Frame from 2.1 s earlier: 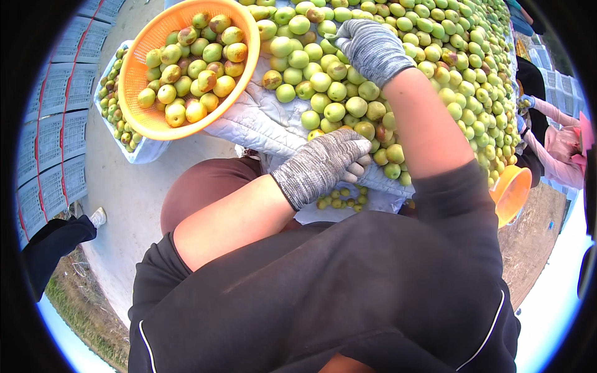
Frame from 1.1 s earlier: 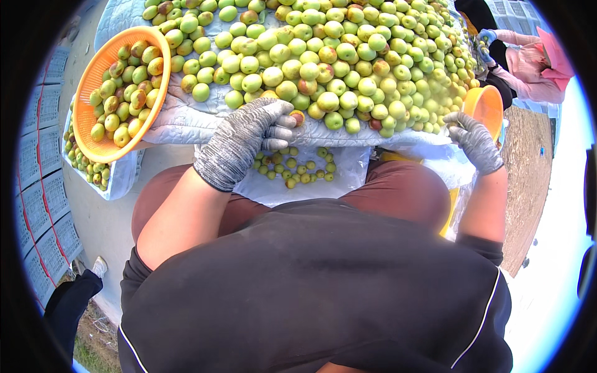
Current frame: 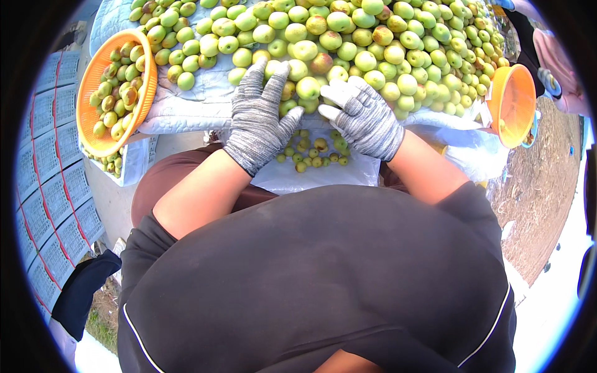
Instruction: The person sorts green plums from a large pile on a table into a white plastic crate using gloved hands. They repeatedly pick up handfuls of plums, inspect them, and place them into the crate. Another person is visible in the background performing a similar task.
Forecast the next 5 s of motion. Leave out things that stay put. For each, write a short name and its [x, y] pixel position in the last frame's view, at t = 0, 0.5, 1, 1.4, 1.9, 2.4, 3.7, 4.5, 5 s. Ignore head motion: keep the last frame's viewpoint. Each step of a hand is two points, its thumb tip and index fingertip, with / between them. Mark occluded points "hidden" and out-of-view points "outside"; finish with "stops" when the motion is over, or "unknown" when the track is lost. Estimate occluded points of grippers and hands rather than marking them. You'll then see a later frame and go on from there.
large green plum: hidden hidden hidden hidden hidden hidden hidden [354, 2] [299, 53]
left hand: [292, 111]/[283, 66] [314, 131]/[318, 91] [286, 118]/[286, 101] [296, 121]/[294, 98] [252, 85]/[248, 70] [295, 103]/[286, 63] [274, 74]/[267, 48] [277, 78]/[272, 52] [279, 63]/[293, 51]
right hand: [337, 123]/[325, 109] [276, 39]/[268, 27] [417, 81]/[413, 69] [263, 45]/[274, 34] [434, 100]/[437, 87] [305, 107]/[303, 73] [301, 85]/[297, 52] [358, 15]/outside [303, 66]/[299, 31]

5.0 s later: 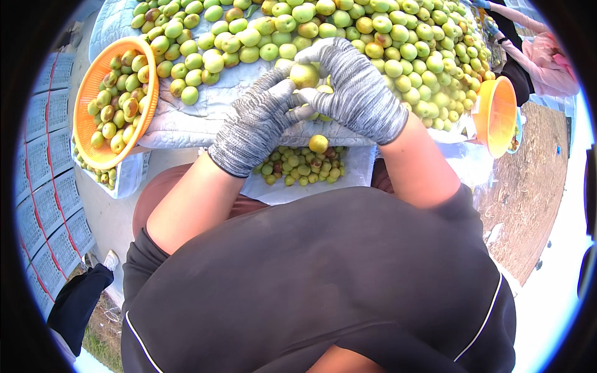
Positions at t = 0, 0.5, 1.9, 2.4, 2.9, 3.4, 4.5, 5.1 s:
large green plum: [304, 76] [304, 97] [260, 109] hidden hidden hidden hidden hidden
left hand: [286, 85]/[297, 72] [283, 93]/[315, 85] [248, 79]/[278, 86] [129, 105]/[117, 105] [249, 116]/[249, 98] [225, 76]/[211, 53] [260, 101]/[257, 70] [241, 92]/[238, 70]
right hand: [308, 88]/[306, 54] [293, 127]/[295, 81] [316, 93]/[308, 82] [343, 87]/[342, 73] [322, 90]/[319, 58] [285, 15]/outside [306, 18]/[303, 12] [330, 23]/[335, 18]

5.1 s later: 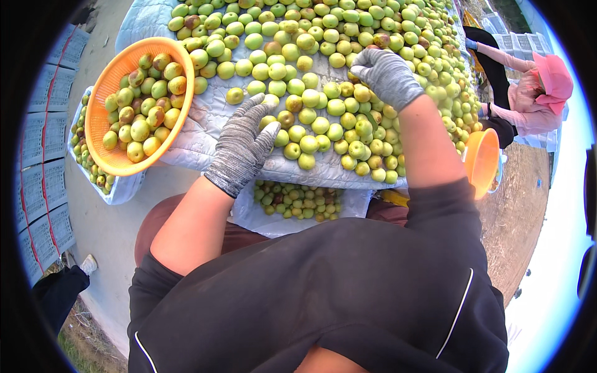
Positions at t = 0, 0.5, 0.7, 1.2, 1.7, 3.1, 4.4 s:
left hand: [271, 128]/[270, 105] [261, 122]/[260, 104] [265, 121]/[264, 104] [269, 117]/[265, 100] [263, 113]/[260, 96] [267, 114]/[264, 99] [264, 118]/[261, 102]
right hand: [356, 75]/[359, 71] [384, 122]/[387, 117] [369, 116]/[370, 114] [380, 132]/[377, 116] [444, 179]/[444, 176] [348, 156]/[361, 131] [396, 149]/[396, 139]

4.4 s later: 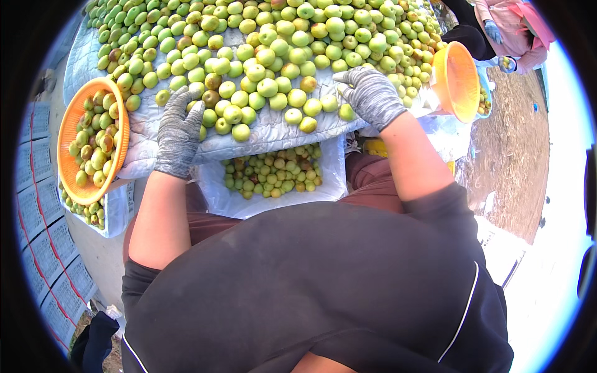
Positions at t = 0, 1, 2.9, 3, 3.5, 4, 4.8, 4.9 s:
small orange-yellow plum: hidden hidden [328, 39] [326, 44] [409, 98] hidden hidden hidden
left hand: [198, 106]/[193, 94] [204, 106]/[198, 95] [201, 102]/[197, 90] [205, 100]/[203, 86] [207, 104]/[206, 92] [207, 100]/[204, 89] stops
right hand: [344, 88]/[343, 79] [314, 72]/[319, 73] [317, 47]/[321, 31] [311, 52]/[316, 27] [399, 112]/[402, 96] [331, 39]/[334, 26] [306, 29]/[304, 21] [302, 30]/[301, 19]

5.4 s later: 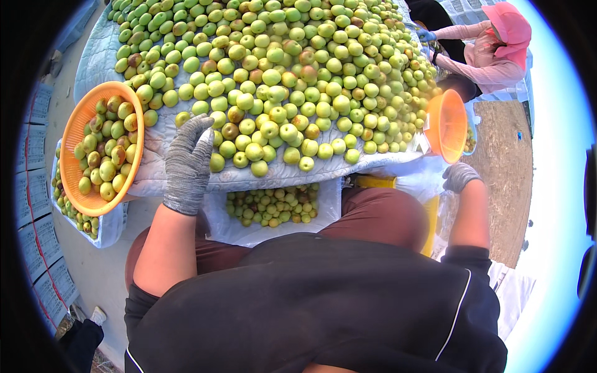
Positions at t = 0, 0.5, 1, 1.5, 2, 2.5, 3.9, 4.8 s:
left hand: [209, 135]/[211, 122] [212, 134]/[205, 114] [251, 167]/[238, 128] [270, 172]/[262, 134] [262, 170]/[257, 136] [232, 149]/[224, 119] [207, 123]/[185, 103] [205, 117]/[188, 98]
right hand: [437, 171]/[436, 162] [285, 66]/[289, 47] [293, 147]/[288, 120] [293, 47]/[302, 46] [393, 95]/[392, 97] [391, 156]/[392, 139] [273, 148]/[277, 138] [231, 57]/[235, 44]

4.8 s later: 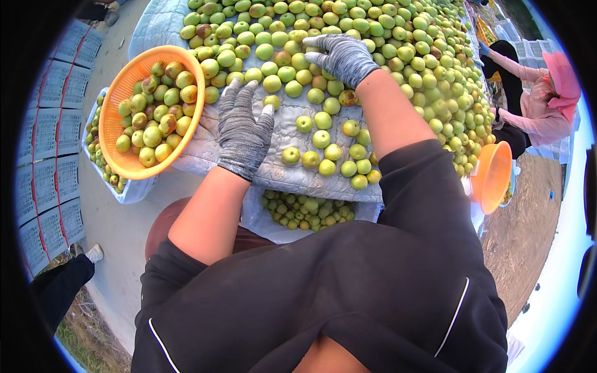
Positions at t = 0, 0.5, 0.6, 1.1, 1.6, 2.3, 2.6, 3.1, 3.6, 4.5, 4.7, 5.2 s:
yellow plum with a red-brown patch: hidden hidden hidden hidden [327, 102] [392, 218] hidden hidden hidden hidden hidden hidden
left hand: [270, 109]/[256, 84] [302, 146]/[299, 115] [311, 156]/[310, 126] [283, 112]/[286, 105] [285, 105]/[293, 97] [384, 187]/[399, 198] [371, 177]/[372, 174] [164, 70]/[155, 68] [203, 57]/[194, 68] [262, 26]/[241, 24] [323, 52]/[311, 46] outside
right hand: [309, 54]/[313, 42] [340, 113]/[339, 95] [350, 89]/[353, 71] [306, 71]/[305, 53] [335, 106]/[316, 95] [385, 217]/[385, 212] [430, 214]/[427, 203] [445, 175]/[439, 167] [427, 156]/[420, 149] [411, 157]/[405, 151] [408, 153]/[403, 147] [409, 153]/[404, 145]

